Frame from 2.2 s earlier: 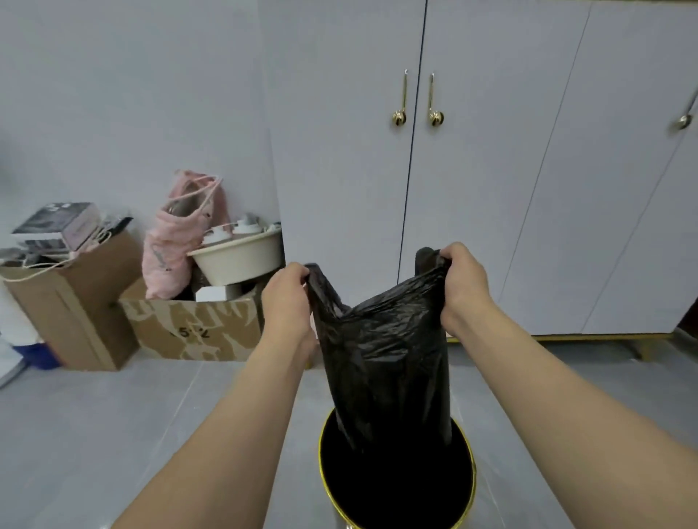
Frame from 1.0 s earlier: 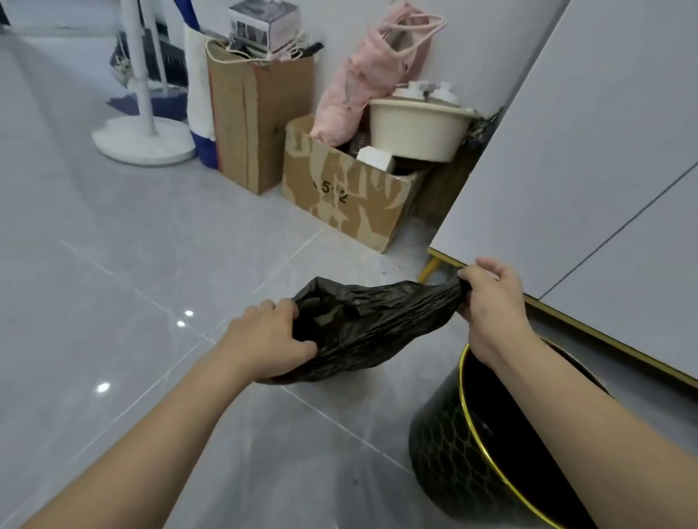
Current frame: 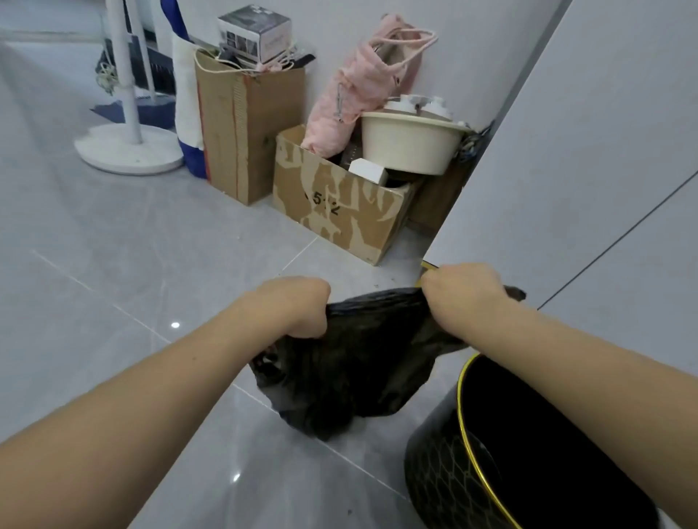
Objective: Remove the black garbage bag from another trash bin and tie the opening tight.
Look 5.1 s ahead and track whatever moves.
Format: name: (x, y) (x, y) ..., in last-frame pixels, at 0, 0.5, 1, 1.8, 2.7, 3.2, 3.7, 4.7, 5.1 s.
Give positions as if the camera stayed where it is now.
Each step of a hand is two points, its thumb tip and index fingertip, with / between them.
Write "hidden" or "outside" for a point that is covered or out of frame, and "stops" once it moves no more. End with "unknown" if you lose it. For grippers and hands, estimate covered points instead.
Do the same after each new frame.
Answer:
black garbage bag: (354, 360) (301, 404) (337, 311) (350, 338) (312, 371) (313, 387) (342, 328) (362, 426) (349, 431)
left hand: (317, 324)/(316, 311) (213, 388)/(212, 393) (201, 359)/(206, 358) (264, 320)/(262, 318) (238, 371)/(221, 309) (236, 460)/(217, 475) (286, 320)/(304, 321) (337, 485)/(316, 486) (287, 461)/(263, 465)
right hand: (442, 285)/(431, 289) (396, 403)/(420, 397) (478, 314)/(474, 313) (453, 339)/(447, 337) (430, 345)/(432, 347) (370, 413)/(397, 430) (416, 267)/(418, 278) (392, 334)/(374, 340) (380, 329)/(369, 348)

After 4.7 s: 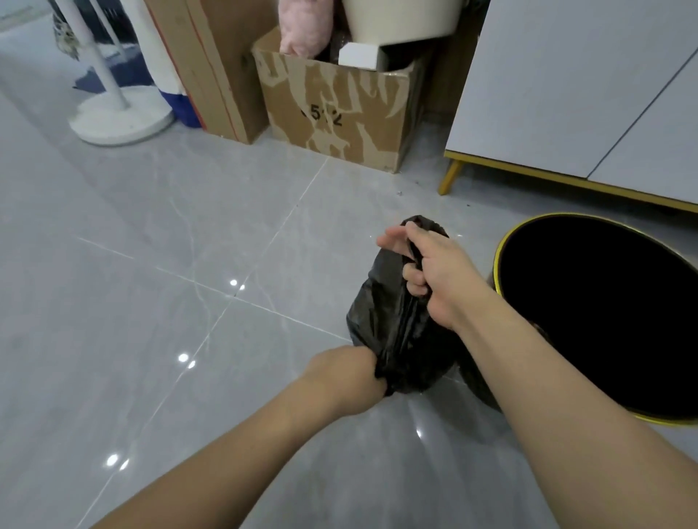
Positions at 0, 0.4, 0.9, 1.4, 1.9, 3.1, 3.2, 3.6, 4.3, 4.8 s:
black garbage bag: (398, 322) (382, 326) (344, 349) (364, 354) (390, 360) (373, 336) (374, 357) (377, 377) (389, 385) (394, 388)
left hand: (385, 377)/(366, 381) (327, 362)/(305, 368) (264, 307)/(283, 314) (302, 281)/(311, 287) (328, 274)/(343, 272) (336, 274)/(350, 285) (336, 291)/(345, 308) (353, 292)/(375, 293) (389, 300)/(398, 316) (404, 352)/(394, 314)
right hand: (413, 226)/(393, 236) (397, 223)/(389, 246) (344, 333)/(319, 313) (352, 335)/(366, 332) (388, 298)/(386, 299) (383, 322)/(404, 325) (381, 329)/(399, 330) (404, 348)/(413, 341) (427, 365)/(437, 361) (432, 355)/(427, 338)

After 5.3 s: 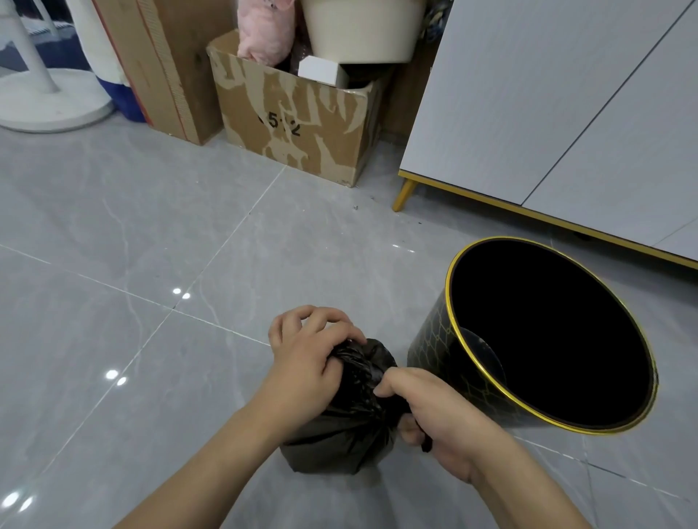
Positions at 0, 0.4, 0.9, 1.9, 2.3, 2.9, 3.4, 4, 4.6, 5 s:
black garbage bag: (347, 414) (346, 419) (347, 411) (358, 412) (355, 410) (353, 410) (327, 415) (310, 410) (323, 366) (321, 424)
left hand: (325, 358)/(363, 343) (326, 380)/(368, 377) (326, 361)/(349, 345) (360, 378)/(360, 368) (342, 347)/(342, 352) (335, 353)/(334, 361) (285, 334)/(260, 378) (289, 334)/(274, 354) (323, 414)/(290, 433) (296, 397)/(289, 398)
right hand: (377, 391)/(396, 392) (386, 398)/(407, 396) (385, 377)/(402, 383) (396, 347)/(399, 373) (397, 347)/(379, 362) (390, 346)/(392, 377) (354, 378)/(384, 419) (348, 393)/(378, 433) (357, 305)/(346, 324) (314, 377)/(316, 404)

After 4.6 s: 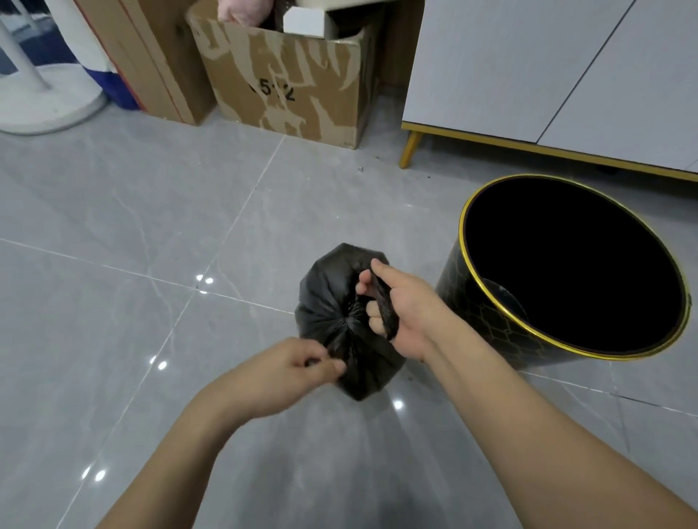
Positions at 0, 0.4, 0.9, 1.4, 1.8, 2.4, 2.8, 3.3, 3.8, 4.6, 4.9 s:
black garbage bag: (344, 322) (347, 376) (342, 399) (343, 376) (346, 388) (357, 384) (356, 393) (357, 392) stops
left hand: (348, 365)/(320, 385) (321, 352)/(314, 355) (314, 299)/(317, 309) (309, 304)/(319, 309) (325, 310)/(325, 312) (343, 339)/(353, 334) (341, 344)/(352, 349) (340, 336)/(358, 323) (339, 338)/(350, 340) (342, 329)/(350, 328) (343, 340)/(352, 320)
right hand: (370, 261)/(361, 279) (336, 335)/(341, 359) (327, 353)/(348, 354) (353, 341)/(355, 339) (361, 333)/(356, 328) (355, 343)/(355, 353) (365, 363)/(362, 362) (373, 366)/(357, 355) (372, 361)/(360, 356) (378, 365)/(362, 359) (389, 361)/(371, 342)

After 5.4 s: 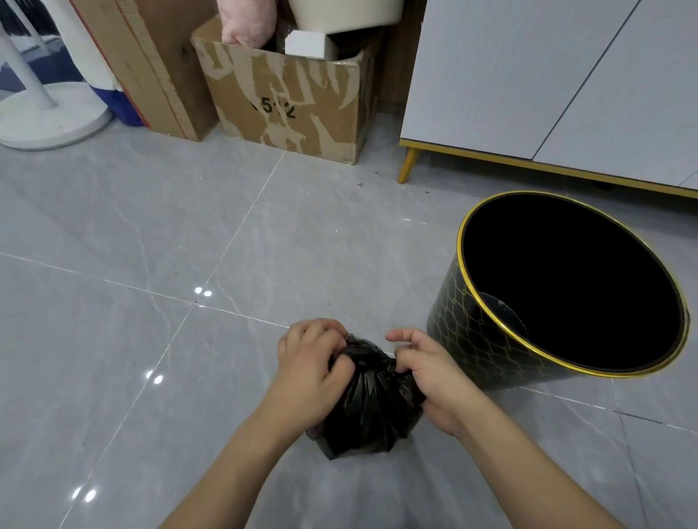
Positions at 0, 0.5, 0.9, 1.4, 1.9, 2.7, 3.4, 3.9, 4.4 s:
black garbage bag: (369, 401) (348, 379) (346, 374) (341, 268) hidden hidden hidden hidden hidden
left hand: (345, 355)/(345, 362) (290, 335)/(283, 354) (293, 340)/(295, 351) (286, 200)/(288, 214) unknown
right hand: (397, 371)/(380, 342) (404, 351)/(386, 341) (393, 341)/(383, 339) (410, 234)/(397, 235) unknown

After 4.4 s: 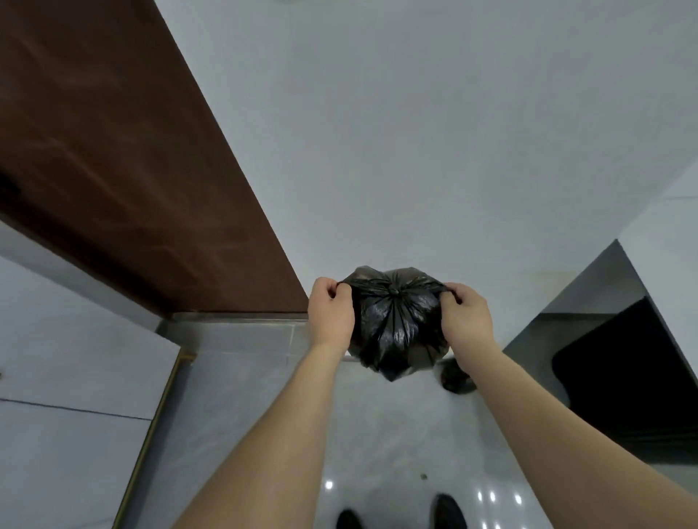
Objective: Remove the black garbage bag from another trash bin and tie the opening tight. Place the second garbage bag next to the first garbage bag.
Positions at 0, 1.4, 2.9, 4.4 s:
black garbage bag: (397, 322) (388, 372) hidden hidden
left hand: (340, 287)/(340, 293) (357, 335)/(349, 327) unknown
right hand: (447, 293)/(431, 289) (395, 343)/(398, 329) unknown

